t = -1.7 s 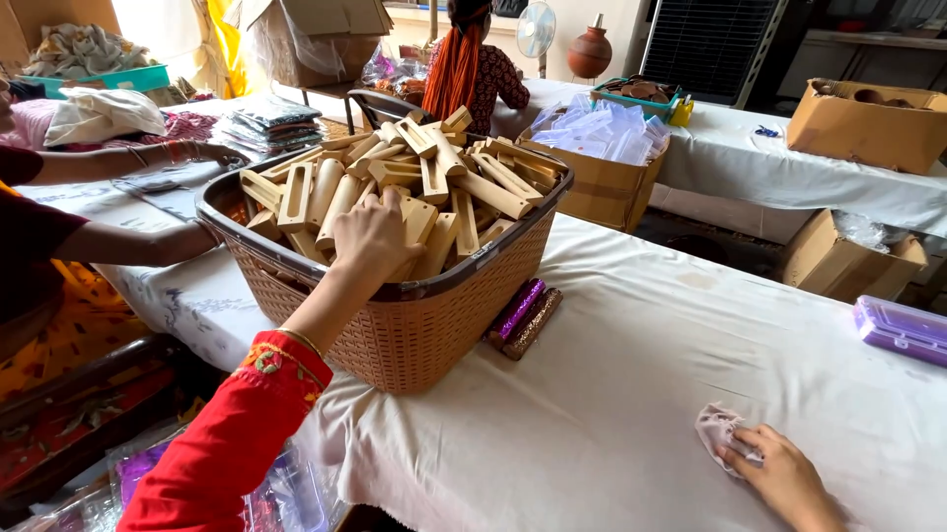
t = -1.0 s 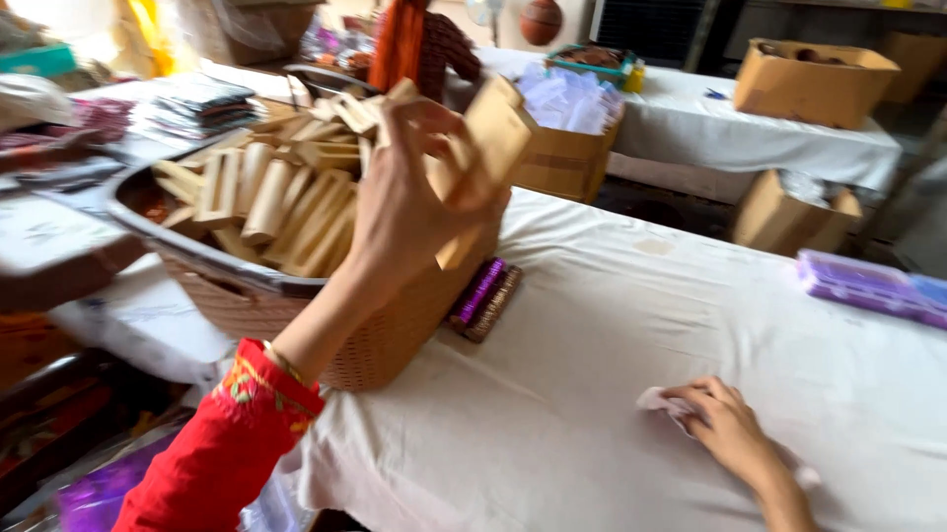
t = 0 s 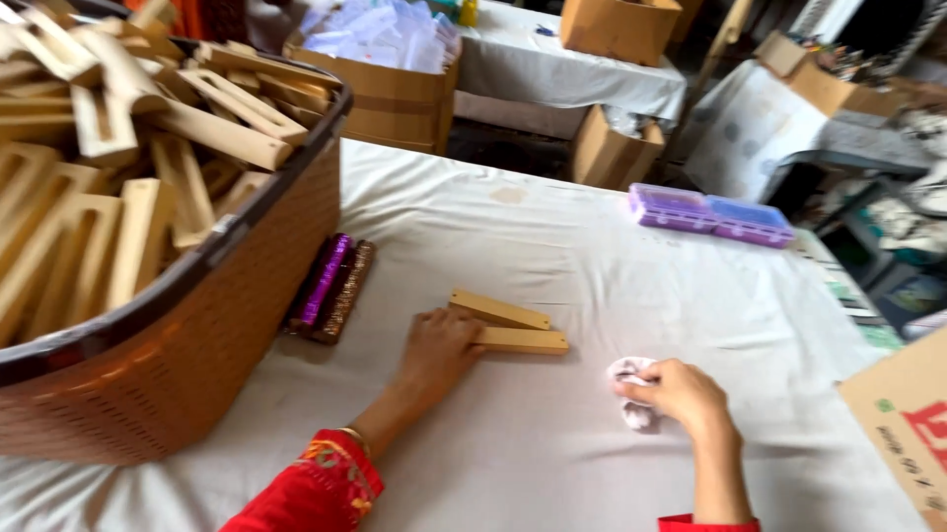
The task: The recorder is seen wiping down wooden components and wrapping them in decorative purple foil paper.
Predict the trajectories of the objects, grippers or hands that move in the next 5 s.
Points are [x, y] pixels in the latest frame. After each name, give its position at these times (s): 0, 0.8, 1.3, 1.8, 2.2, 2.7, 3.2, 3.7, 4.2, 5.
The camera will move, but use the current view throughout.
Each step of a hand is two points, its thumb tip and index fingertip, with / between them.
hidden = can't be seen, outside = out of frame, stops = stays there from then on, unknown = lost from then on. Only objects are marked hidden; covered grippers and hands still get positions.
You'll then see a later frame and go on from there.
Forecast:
small pale pink cloth: [633, 390] [568, 353] [557, 345] [559, 349] [568, 357] [562, 370] [574, 372] [577, 374] [575, 370] [501, 378]
slotted wooden holder: [518, 341] [537, 366] [536, 365] [532, 364] [530, 356] [533, 358] [536, 361] [535, 362] [532, 361] [547, 359]
left hand: [482, 350]/[479, 329] [506, 388]/[489, 321] [507, 387]/[490, 319] [504, 384]/[486, 317] [500, 382]/[486, 317] [500, 379]/[494, 332] [501, 379]/[497, 344] [503, 381]/[496, 336] [503, 381]/[496, 329] [497, 379]/[493, 326]
right hand: [621, 389]/[637, 383] [580, 365]/[567, 354] [562, 364]/[552, 335] [560, 362]/[550, 351] [572, 367]/[556, 351] [559, 366]/[548, 353] [565, 367]/[557, 353] [570, 367]/[558, 341] [568, 368]/[549, 349] [519, 384]/[502, 367]

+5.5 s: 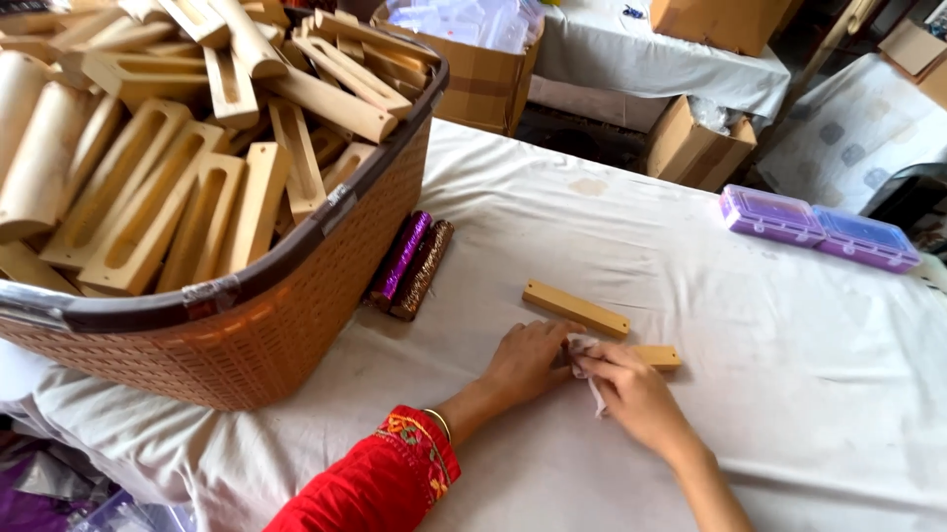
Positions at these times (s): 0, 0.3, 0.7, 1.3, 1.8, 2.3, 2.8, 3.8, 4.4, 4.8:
small pale pink cloth: [584, 364] [663, 359] [717, 370] [586, 351] [581, 363] [611, 332] [603, 363] [582, 353] [616, 348] [597, 353]
slotted wooden holder: [633, 356] [615, 345] [624, 348] [623, 342] [622, 345] [598, 344] [631, 356] [640, 355] [608, 356] [634, 349]
left hand: [579, 369]/[577, 324] [578, 364]/[571, 332] [581, 359]/[567, 339] [569, 357]/[569, 322] [569, 360]/[568, 318] [578, 361]/[578, 337] [586, 371]/[585, 322] [582, 374]/[571, 310] [583, 371]/[575, 311] [588, 371]/[570, 346]
right hand: [604, 376]/[587, 355] [666, 349]/[648, 332] [716, 374]/[718, 354] [610, 362]/[600, 345] [592, 375]/[589, 358] [621, 349]/[615, 329] [611, 365]/[608, 348] [603, 377]/[584, 351] [633, 368]/[621, 347] [614, 369]/[598, 347]

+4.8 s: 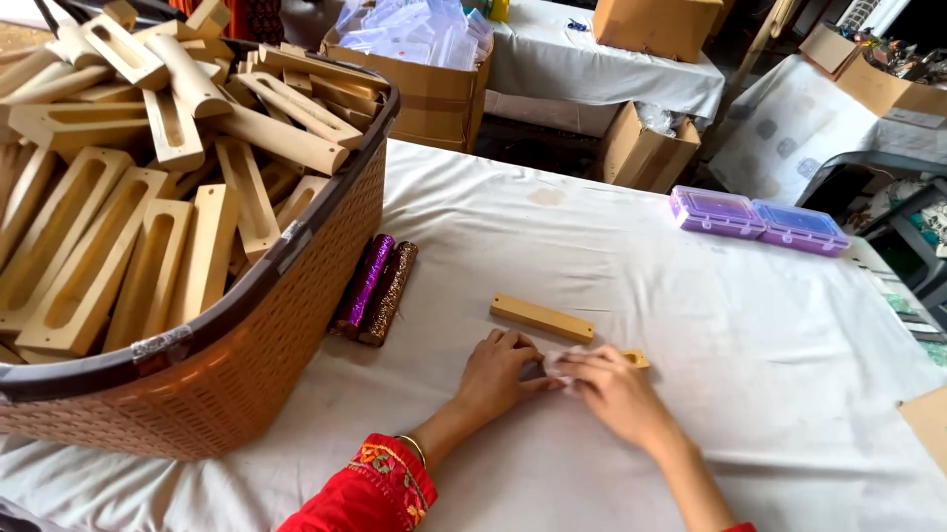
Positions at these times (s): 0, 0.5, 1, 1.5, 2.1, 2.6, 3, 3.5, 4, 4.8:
small pale pink cloth: [564, 368] [564, 373] [591, 365] [598, 359] [616, 356] [573, 359] [579, 363] [588, 372] [617, 366] [575, 378]
slotted wooden holder: [599, 362] [599, 363] [583, 363] [580, 361] [579, 359] [616, 362] [600, 363] stops
left hand: [556, 388]/[538, 363] [551, 387]/[536, 366] [557, 384]/[541, 364] [557, 379]/[542, 359] [553, 375]/[541, 347] [553, 371]/[549, 358] [557, 387]/[547, 343] [558, 391]/[545, 365] stops
right hand: [581, 383]/[565, 363] [575, 384]/[567, 369] [593, 377]/[587, 364] [609, 379]/[598, 356] [622, 373]/[614, 355] [590, 379]/[572, 350] [591, 386]/[572, 363] [594, 384]/[580, 368] [617, 374]/[608, 358] [588, 384]/[575, 364]

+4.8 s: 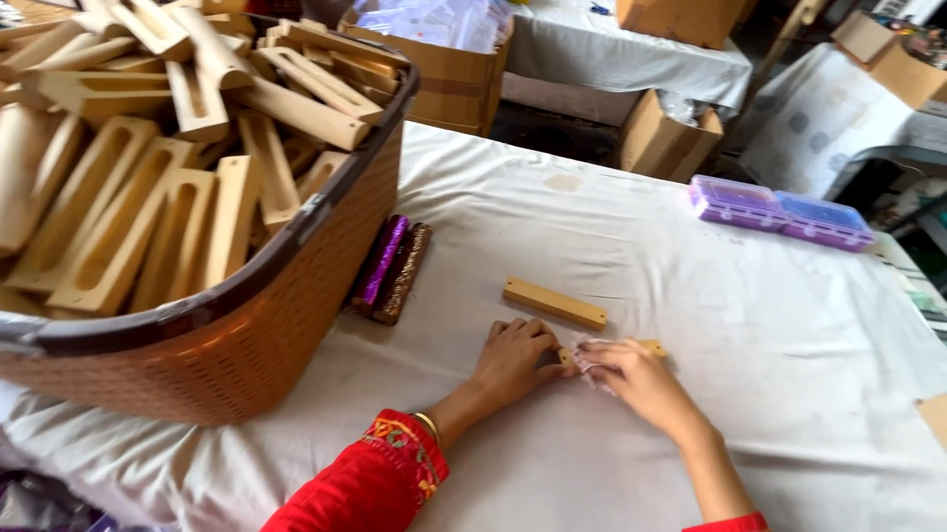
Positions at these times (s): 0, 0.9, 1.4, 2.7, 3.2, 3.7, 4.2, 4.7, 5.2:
small pale pink cloth: [589, 364] [651, 342] [646, 347] [583, 343] [588, 353] [608, 351] [639, 351] [658, 350] [625, 349]
right hand: [602, 370]/[589, 349] [658, 356]/[637, 335] [651, 359]/[636, 336] [596, 364]/[580, 340] [602, 368]/[590, 350] [608, 363]/[606, 348] [639, 369]/[625, 348] [638, 357]/[640, 352] [623, 365]/[610, 345]

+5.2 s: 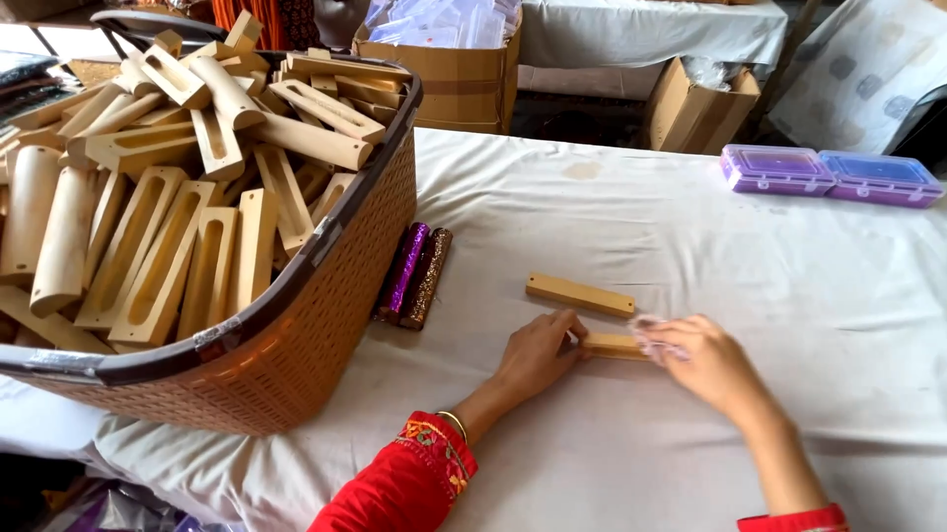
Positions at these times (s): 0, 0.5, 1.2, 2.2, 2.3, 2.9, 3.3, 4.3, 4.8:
small pale pink cloth: [651, 337] [650, 342] [641, 329] [609, 333] [638, 340] [620, 332] [658, 320] [623, 330] [612, 335]
right hand: [650, 352]/[635, 333] [649, 354]/[637, 340] [650, 348]/[631, 330] [625, 359]/[607, 345] [645, 354]/[630, 339] [628, 347]/[613, 328] [653, 337]/[645, 324] [632, 347]/[619, 333] [624, 356]/[610, 346]

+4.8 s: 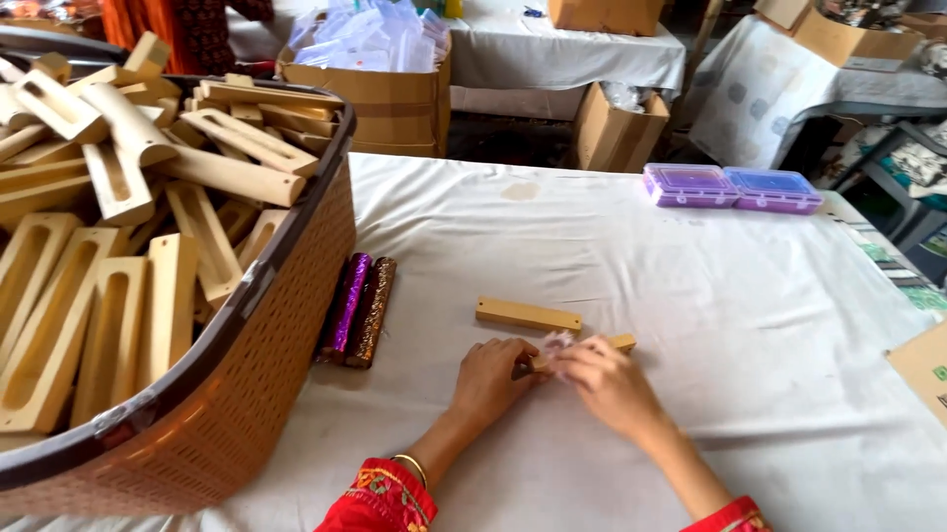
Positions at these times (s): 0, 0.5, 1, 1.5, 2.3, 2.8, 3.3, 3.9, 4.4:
small pale pink cloth: [559, 352] [546, 356] [660, 326] [588, 347] [591, 338] [589, 347] [595, 357] [559, 346] [574, 349]
left hand: [542, 377]/[530, 358] [541, 374]/[529, 360] [532, 366]/[523, 353] [544, 379]/[530, 338] [541, 373]/[529, 340] [542, 375]/[529, 340] [540, 379]/[527, 342] [543, 381]/[532, 342] [547, 378]/[528, 360]
right hand: [572, 372]/[558, 364] [566, 375]/[552, 368] [670, 341]/[661, 330] [596, 356]/[586, 330] [592, 351]/[584, 339] [584, 358]/[586, 352] [590, 368]/[585, 355] [578, 366]/[562, 345] [595, 365]/[579, 346]

